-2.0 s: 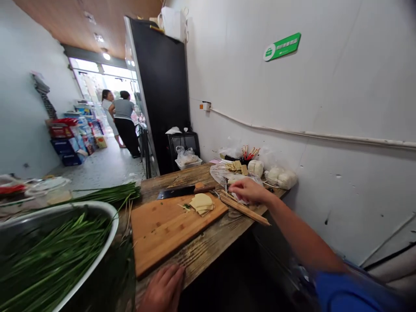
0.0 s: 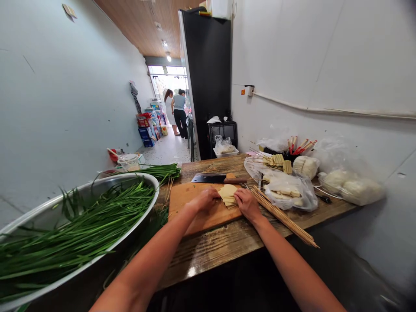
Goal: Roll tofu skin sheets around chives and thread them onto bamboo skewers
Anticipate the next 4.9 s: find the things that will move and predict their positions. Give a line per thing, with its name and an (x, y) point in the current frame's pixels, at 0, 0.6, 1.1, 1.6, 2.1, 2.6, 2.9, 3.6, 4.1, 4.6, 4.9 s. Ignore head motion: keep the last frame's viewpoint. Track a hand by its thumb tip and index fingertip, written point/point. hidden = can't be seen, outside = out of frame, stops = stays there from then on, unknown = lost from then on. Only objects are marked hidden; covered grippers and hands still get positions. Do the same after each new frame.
pale yellow tofu skin sheet: (228, 191) (228, 191) (228, 191) (228, 191) (228, 191) (228, 192) (230, 188) (198, 201) (200, 209) (187, 223) (187, 223)
left hand: (215, 199)/(223, 201) (214, 201)/(218, 205) (174, 207)/(176, 211) (214, 207)/(209, 198) (198, 192)/(187, 190) (194, 211)/(182, 202) (191, 213)/(177, 205) (191, 200)/(187, 190) (193, 221)/(196, 223) (58, 266)/(78, 259) (65, 247)/(65, 258)
right hand: (236, 195)/(233, 196) (236, 196)/(233, 196) (236, 196)/(233, 197) (237, 196)/(233, 196) (237, 196)/(233, 196) (237, 195)/(234, 195) (233, 182)/(232, 185) (197, 191)/(201, 194) (205, 213)/(207, 216) (173, 219)/(172, 223) (124, 221)/(126, 222)

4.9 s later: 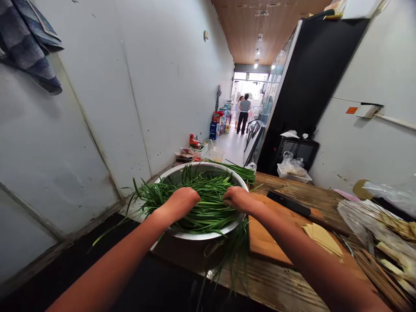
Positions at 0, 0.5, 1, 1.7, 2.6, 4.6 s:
small bunch of green chives: hidden hidden (223, 184) (221, 189) (231, 188) (261, 192)
left hand: (195, 201)/(194, 209) (207, 197)/(210, 193) (214, 190)/(211, 196) (213, 191)/(210, 196) (231, 190)/(225, 196) (258, 194)/(253, 202)
right hand: (226, 202)/(225, 203) (221, 196)/(220, 197) (237, 191)/(231, 189) (232, 193)/(231, 194) (243, 196)/(234, 183) (265, 197)/(264, 201)

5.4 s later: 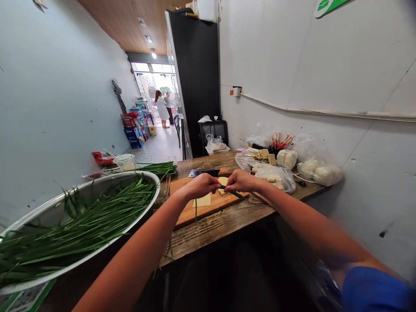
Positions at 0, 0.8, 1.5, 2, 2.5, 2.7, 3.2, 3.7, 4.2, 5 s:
small bunch of green chives: (223, 187) (216, 183) (205, 187) (199, 194) (204, 199) (205, 202) stops
left hand: (222, 187)/(218, 195) (218, 185)/(223, 191) (198, 186)/(195, 196) (204, 194)/(201, 200) (202, 200)/(204, 201) (203, 202)/(206, 204) (200, 203)/(204, 204) (199, 207)/(200, 210) stops
right hand: (225, 192)/(228, 194) (218, 181)/(218, 183) (208, 191)/(202, 183) unknown

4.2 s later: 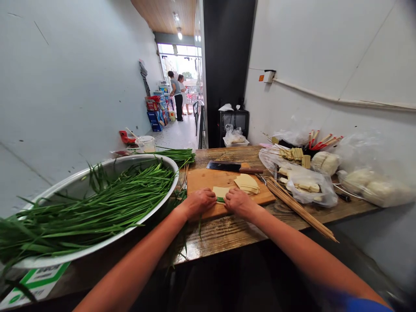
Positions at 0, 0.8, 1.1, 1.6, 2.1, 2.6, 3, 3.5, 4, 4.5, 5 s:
left hand: (217, 202)/(215, 205) (218, 202)/(217, 206) (216, 200)/(218, 202) (216, 198)/(216, 198) (215, 197)/(216, 199) (216, 196)/(216, 197) (219, 201)/(216, 206) (217, 201)/(218, 206) (216, 199)/(218, 201) (215, 196)/(216, 200) (216, 199)/(215, 202)

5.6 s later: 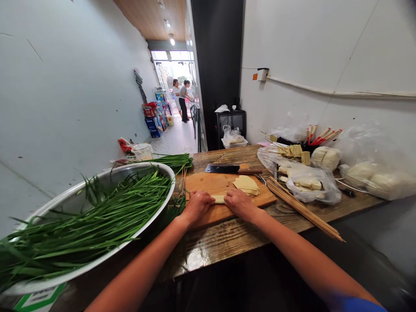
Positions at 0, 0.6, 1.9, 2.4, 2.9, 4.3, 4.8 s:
pale yellow tofu skin sheet: (219, 199) (219, 198) (218, 197) (220, 196) (219, 194) (223, 190) (222, 193)
thin bamboo skewer: hidden hidden hidden hidden hidden (333, 223) (295, 225)
left hand: (214, 201)/(216, 203) (213, 199)/(215, 201) (217, 197)/(218, 201) (217, 197)/(218, 200) (217, 195)/(218, 197) (216, 193)/(220, 192) (216, 194)/(219, 196)
right hand: (226, 202)/(228, 204) (227, 201)/(229, 203) (223, 199)/(222, 198) (223, 196)/(224, 199) (223, 195)/(224, 196) (360, 239)/(356, 242) unknown

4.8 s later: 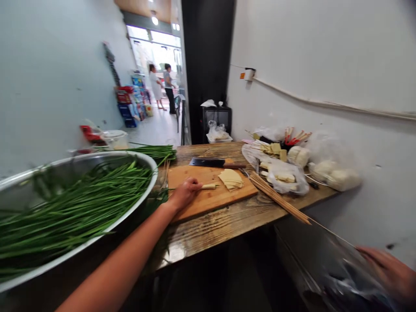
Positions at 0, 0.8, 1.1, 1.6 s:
thin bamboo skewer: (272, 213) (218, 219) (215, 217) (207, 214)

